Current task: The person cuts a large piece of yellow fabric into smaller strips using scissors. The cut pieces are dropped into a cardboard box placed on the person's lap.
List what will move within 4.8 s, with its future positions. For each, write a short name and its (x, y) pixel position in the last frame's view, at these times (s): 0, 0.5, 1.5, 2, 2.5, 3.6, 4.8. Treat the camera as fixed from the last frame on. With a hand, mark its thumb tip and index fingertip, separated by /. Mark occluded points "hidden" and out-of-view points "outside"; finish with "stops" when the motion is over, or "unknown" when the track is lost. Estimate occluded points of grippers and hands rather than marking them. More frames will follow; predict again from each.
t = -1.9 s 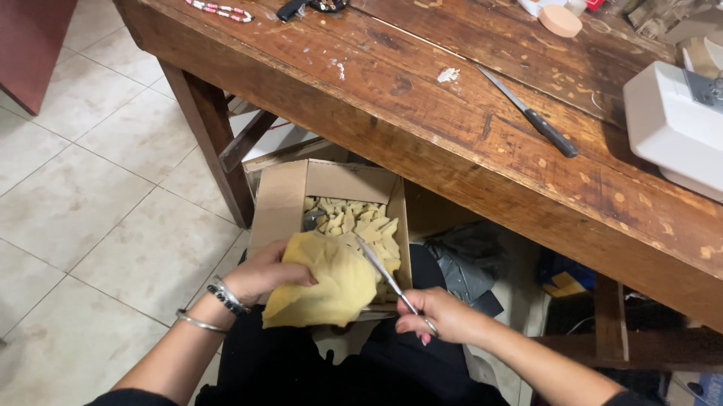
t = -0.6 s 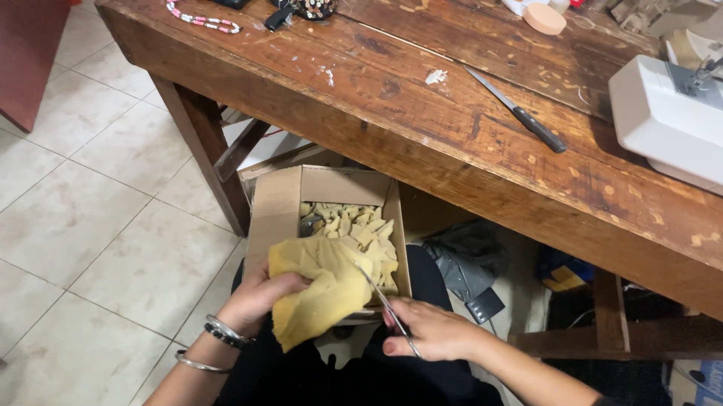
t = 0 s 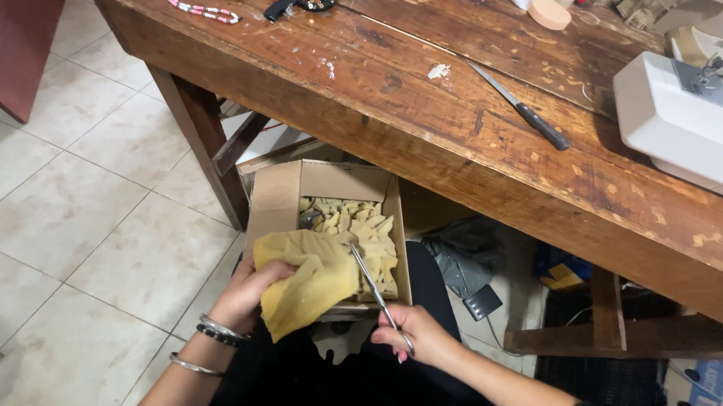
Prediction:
left hand: (290, 269)/(296, 259) (317, 292)/(307, 260) (304, 289)/(294, 266) (283, 278)/(286, 258) (301, 289)/(302, 270) (312, 288)/(311, 265) (299, 283)/(310, 267)
right hand: (371, 336)/(387, 336) (358, 346)/(379, 304) (363, 338)/(372, 344) (392, 325)/(393, 342) (363, 335)/(372, 335) (358, 337)/(369, 341) (370, 340)/(382, 346)

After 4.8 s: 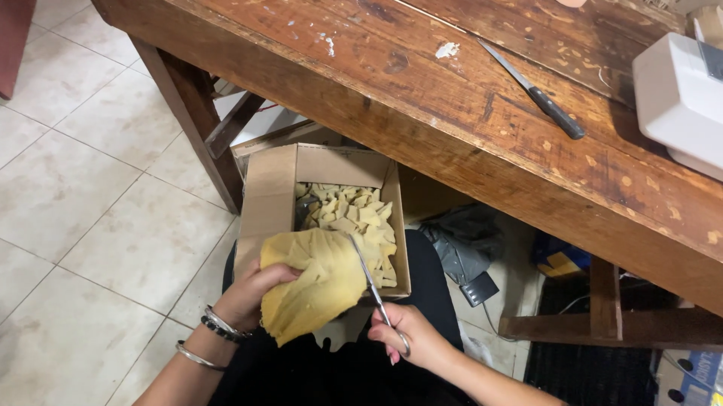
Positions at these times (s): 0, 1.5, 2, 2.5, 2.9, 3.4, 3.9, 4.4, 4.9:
large yellow fabric piece: (313, 281) (317, 295) (314, 288) (320, 292) (312, 285) (320, 284) (306, 274) (331, 297) (323, 291)
left hand: (296, 273)/(307, 257) (308, 301)/(315, 268) (302, 288)/(309, 271) (310, 290)/(314, 269) (303, 281)/(304, 264) (311, 286)/(311, 271) (299, 277)/(297, 250) (331, 307)/(321, 266) (317, 289)/(313, 266)
right hand: (368, 330)/(380, 337) (377, 354)/(381, 320) (368, 334)/(391, 330) (368, 354)/(380, 320) (365, 337)/(391, 332) (381, 339)/(369, 334) (374, 331)/(382, 332) (362, 356)/(392, 308) (360, 341)/(384, 329)

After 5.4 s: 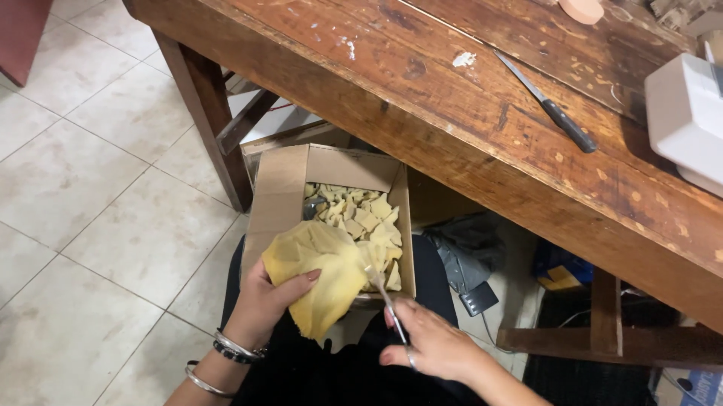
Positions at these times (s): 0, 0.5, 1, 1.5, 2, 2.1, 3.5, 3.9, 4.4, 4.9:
large yellow fabric piece: (317, 274) (330, 280) (336, 294) (321, 281) (330, 286) (333, 292) (336, 269) (350, 252) (323, 232) (329, 256)
metal scissors: (389, 303) (379, 300) (380, 305) (380, 305) (390, 303) (386, 305) (408, 235) (417, 263) (424, 270) (384, 280)
left hand: (316, 278)/(309, 249) (331, 278)/(327, 255) (339, 305)/(330, 267) (321, 277)/(314, 254) (328, 285)/(327, 251) (335, 298)/(329, 264) (306, 246)/(306, 206) (327, 293)/(299, 259) (334, 265)/(282, 217) (332, 248)/(318, 217)
right hand: (378, 357)/(390, 328) (362, 339)/(387, 336) (365, 353)/(386, 333) (380, 349)/(389, 352) (405, 354)/(400, 344) (389, 355)/(393, 339) (379, 274)/(379, 254) (381, 277)/(385, 268) (398, 310)/(393, 304) (361, 332)/(388, 294)

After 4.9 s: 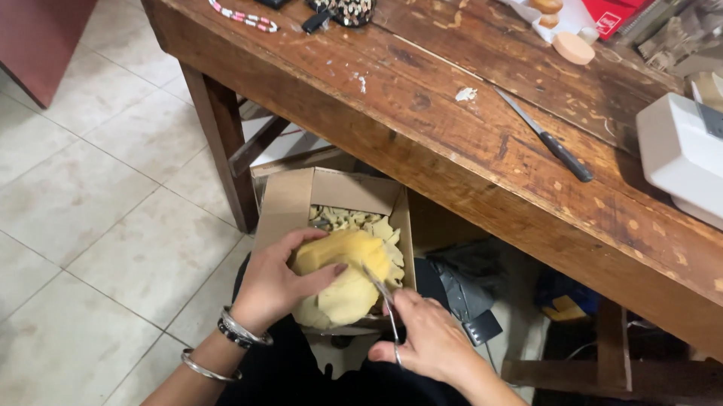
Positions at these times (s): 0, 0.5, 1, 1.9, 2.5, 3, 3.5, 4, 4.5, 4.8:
large yellow fabric piece: (339, 276) (339, 264) (317, 261) (338, 265) (329, 270) (322, 274) (333, 288) (336, 283) (334, 289) (332, 296)
metal scissors: (390, 302) (387, 290) (399, 295) (387, 295) (380, 312) (391, 313) (376, 313) (386, 308) (389, 311) (371, 310)
left hand: (342, 269)/(329, 238) (355, 298)/(301, 237) (313, 277)/(286, 231) (299, 268)/(306, 244) (340, 296)/(317, 242) (329, 300)/(315, 242) (338, 305)/(331, 262) (341, 301)/(330, 257) (335, 309)/(338, 256) (333, 307)/(335, 265)
right hand: (367, 353)/(393, 316) (370, 328)/(387, 331) (394, 327)/(398, 340) (370, 333)/(391, 330) (372, 349)/(382, 352) (381, 361)/(395, 337) (358, 359)/(383, 341) (373, 347)/(386, 350) (380, 372)/(397, 323) (354, 360)/(390, 331)

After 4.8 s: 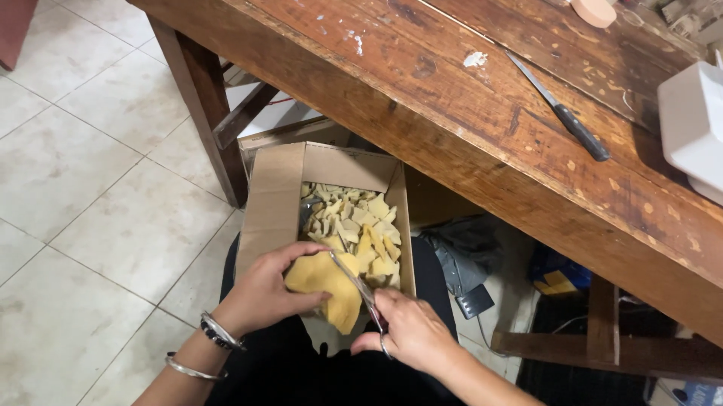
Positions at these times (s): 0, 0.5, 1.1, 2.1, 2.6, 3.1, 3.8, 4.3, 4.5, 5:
large yellow fabric piece: (327, 285) (330, 275) (332, 264) (321, 269) (334, 286) (326, 274) (335, 279) (334, 277) (333, 274) (325, 266)
metal scissors: (367, 298) (379, 293) (386, 307) (390, 302) (379, 305) (379, 300) (382, 309) (373, 300) (377, 298) (391, 305)
left hand: (327, 297)/(329, 252) (333, 287)/(323, 237) (339, 269)/(309, 212) (310, 288)/(293, 218) (324, 312)/(318, 251) (317, 297)/(303, 241) (332, 317)/(315, 262) (339, 308)/(312, 272) (334, 304)/(307, 268) (331, 303)/(309, 260)
right hand: (350, 350)/(387, 318) (366, 336)/(390, 334) (368, 370)/(396, 316) (389, 348)/(393, 336) (360, 356)/(387, 321) (367, 340)/(391, 338) (370, 358)/(383, 332) (355, 341)/(379, 335) (361, 334)/(379, 335) (402, 345)/(389, 348)

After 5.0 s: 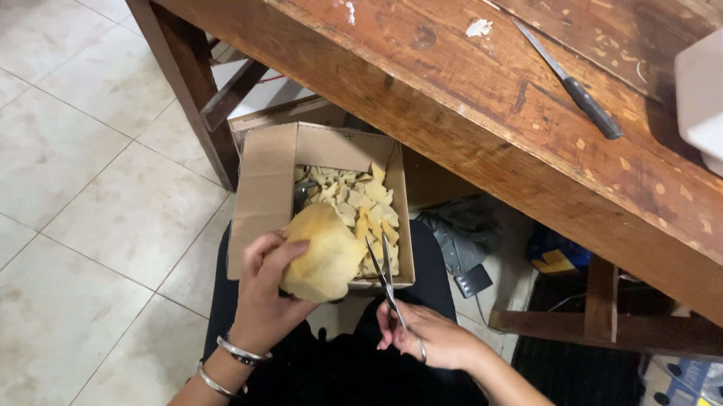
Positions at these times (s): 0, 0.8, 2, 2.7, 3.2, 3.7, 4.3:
large yellow fabric piece: (321, 253) (336, 267) (318, 250) (326, 257) (331, 273) (335, 282) (331, 265)
metal scissors: (390, 292) (379, 283) (380, 294) (374, 293) (371, 289) (374, 293) (379, 281)
left hand: (328, 290)/(303, 247) (316, 286)/(331, 262) (315, 261)/(303, 229) (323, 270)/(309, 228) (331, 287)/(323, 242) (333, 301)/(327, 254) (335, 292)/(318, 226)
right hand: (401, 335)/(388, 334) (367, 320)/(383, 321) (369, 347)/(376, 314) (358, 343)/(383, 328) (352, 334)/(374, 312) (363, 340)/(375, 315) (366, 332)/(391, 309)

